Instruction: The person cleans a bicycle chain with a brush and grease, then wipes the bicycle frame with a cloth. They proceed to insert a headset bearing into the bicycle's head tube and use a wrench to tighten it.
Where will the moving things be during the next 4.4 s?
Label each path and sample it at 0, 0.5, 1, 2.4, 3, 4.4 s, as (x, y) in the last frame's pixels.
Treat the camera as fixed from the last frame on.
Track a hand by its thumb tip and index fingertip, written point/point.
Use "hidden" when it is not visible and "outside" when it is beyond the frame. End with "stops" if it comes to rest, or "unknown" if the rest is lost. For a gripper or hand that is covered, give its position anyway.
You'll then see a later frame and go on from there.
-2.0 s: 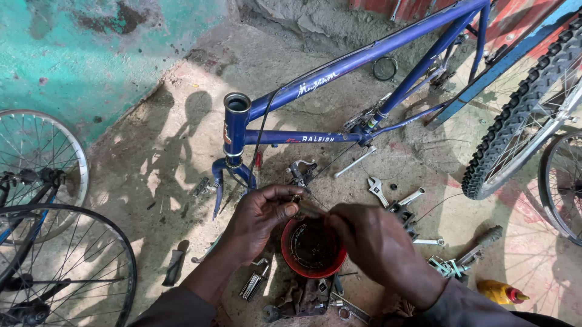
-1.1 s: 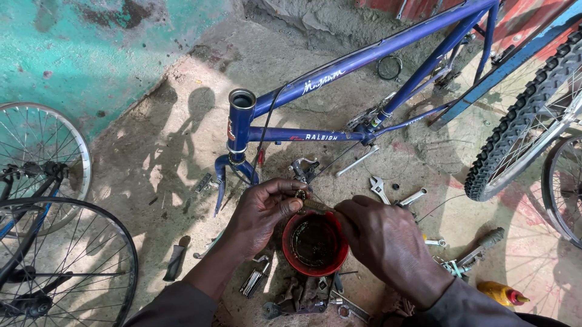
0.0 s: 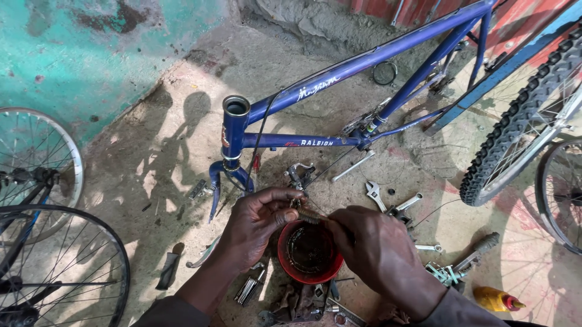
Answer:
yellow-handled toothbrush: (315, 216) (312, 225) (312, 224) (310, 219) (307, 206) (306, 208)
right hand: (329, 223)/(332, 230) (325, 232)/(331, 254) (324, 232)/(325, 247) (316, 226)/(331, 252) (320, 218)/(308, 236) (315, 224)/(302, 240)

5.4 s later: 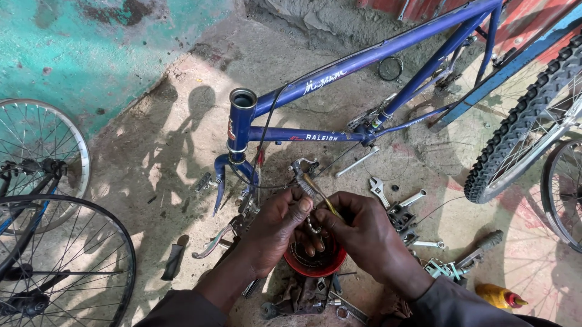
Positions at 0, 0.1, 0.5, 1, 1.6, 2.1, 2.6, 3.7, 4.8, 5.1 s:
small metal bearing ring: (314, 223) (316, 212) (314, 205) (303, 197) (302, 198) (298, 199) (299, 201) (284, 250) (258, 278) (258, 278)
yellow-handled toothbrush: (323, 197) (333, 189) (331, 189) (319, 201) (315, 204) (311, 216) (312, 219) (335, 220) (312, 216) (313, 215)
left hand: (310, 203)/(313, 209) (306, 199)/(310, 208) (323, 222)/(321, 198) (308, 206)/(312, 188) (310, 210)/(309, 188) (309, 212)/(305, 190) (308, 212)/(304, 191) (298, 257)/(291, 243) (254, 277)/(253, 275) (252, 281)/(253, 275)
right hand: (314, 212)/(316, 226) (322, 206)/(323, 220) (319, 206)/(324, 226) (329, 206)/(325, 204) (325, 209)/(328, 216) (315, 227)/(310, 247) (317, 231)/(307, 246) (346, 221)/(357, 231) (323, 218)/(330, 221) (324, 217)/(331, 219)

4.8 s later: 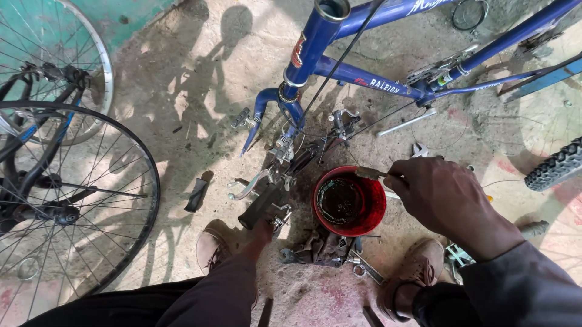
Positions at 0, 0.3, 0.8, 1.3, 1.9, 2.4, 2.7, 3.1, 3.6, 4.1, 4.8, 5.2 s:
yellow-handled toothbrush: (376, 174) (378, 174) (380, 174) (403, 163) (418, 175) (419, 186) (406, 194) (392, 206) outside stops
red plastic container: (349, 201) (349, 201) (349, 201) (349, 201) (349, 201) (349, 201) (349, 201) (349, 201) (391, 198) (556, 244) outside (525, 227)
dark grey-brown cloth: (321, 246) (321, 246) (331, 247) (332, 251) (328, 248) (322, 251) (325, 251) (322, 251) (337, 250) (400, 222) (379, 227) (358, 276)
left hand: (273, 221)/(272, 219) (271, 224)/(273, 219) (320, 256)/(327, 243) (332, 247)/(321, 247) (326, 260)/(330, 256) (309, 271)/(311, 260) (315, 263)/(324, 248) (321, 257)/(315, 255) (344, 226)/(346, 235) (403, 199)/(396, 206) (386, 209)/(381, 211) (360, 270)/(346, 265)
right hand: (388, 178)/(393, 183) (389, 177)/(394, 180) (392, 179)/(401, 185) (411, 170)/(420, 175) (415, 182)/(427, 184) (410, 187)/(422, 189) (396, 185)/(404, 196) (365, 200)/(387, 196) (418, 187)/(428, 190) outside outside (565, 260)/(563, 264)

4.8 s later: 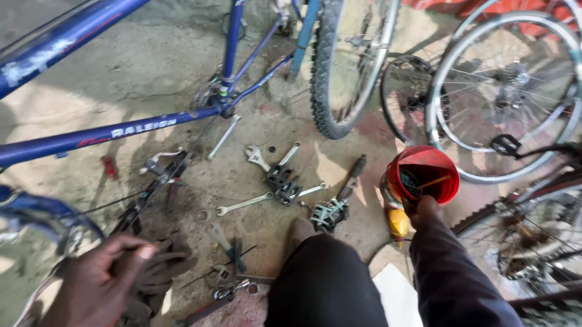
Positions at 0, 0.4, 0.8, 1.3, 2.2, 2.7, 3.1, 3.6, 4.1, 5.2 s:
red plastic container: (422, 178) (339, 173) (421, 175) (451, 195) (451, 195) (451, 195) hidden hidden hidden hidden
dark grey-brown cloth: (159, 272) outside (161, 294) (208, 262) (324, 183) outside outside outside (59, 241) (97, 144)
left hand: (152, 254)/(156, 256) outside (172, 314)/(164, 306) unknown
right hand: (417, 198)/(424, 191) (375, 180)/(376, 183) (413, 199)/(414, 189) (398, 213)/(422, 219) (383, 199)/(400, 195) (43, 295)/(43, 270) outside outside (39, 156)/(40, 191) (40, 162)/(29, 148)

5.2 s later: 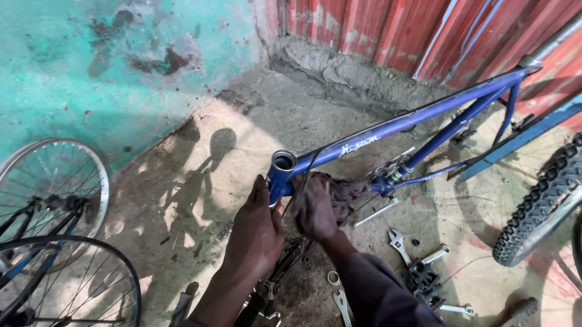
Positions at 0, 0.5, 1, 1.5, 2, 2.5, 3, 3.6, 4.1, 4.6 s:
dark grey-brown cloth: (338, 198) (331, 204) (367, 201) (385, 183) (306, 172) (362, 152) (339, 169) (321, 184) (326, 175) (364, 154)
left hand: (276, 207)/(261, 174) (289, 213)/(265, 174) (292, 213)/(263, 174) (274, 206)/(262, 174) (281, 214)/(265, 178) (298, 218)/(268, 179) (306, 219)/(266, 180) (302, 218)/(270, 184) (309, 215)/(276, 187) (296, 212)/(272, 193)
right hand: (301, 197)/(296, 184) (352, 189)/(354, 172) (397, 180)/(398, 176) (387, 186)/(369, 169) (310, 168)/(304, 158) (357, 155)/(350, 152) (360, 144)/(357, 134) (327, 159)/(326, 146) (324, 139)/(328, 147) (413, 91)/(391, 96)

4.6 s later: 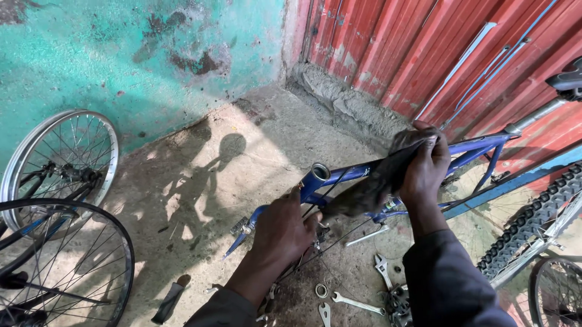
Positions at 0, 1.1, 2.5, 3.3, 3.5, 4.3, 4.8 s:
yellow-handled toothbrush: hidden outside outside outside (363, 268) (347, 266) (337, 265)
red plastic container: hidden outside (489, 296) (386, 320) (378, 313) (323, 265) (306, 265)
dark grey-brown cloth: (382, 177) (464, 304) outside hidden hidden hidden hidden
left hand: (318, 215)/(296, 197) (468, 295)/(469, 280) (351, 269)/(349, 270) (326, 276)/(314, 272) (325, 275)/(310, 273) (288, 231)/(265, 251) (276, 226)/(253, 246)
right hand: (428, 135)/(411, 136) (486, 298)/(466, 292) (535, 316)/(543, 306) (335, 296)/(328, 284) (336, 291)/(332, 283) (363, 272)/(348, 263) (359, 266)/(346, 258)

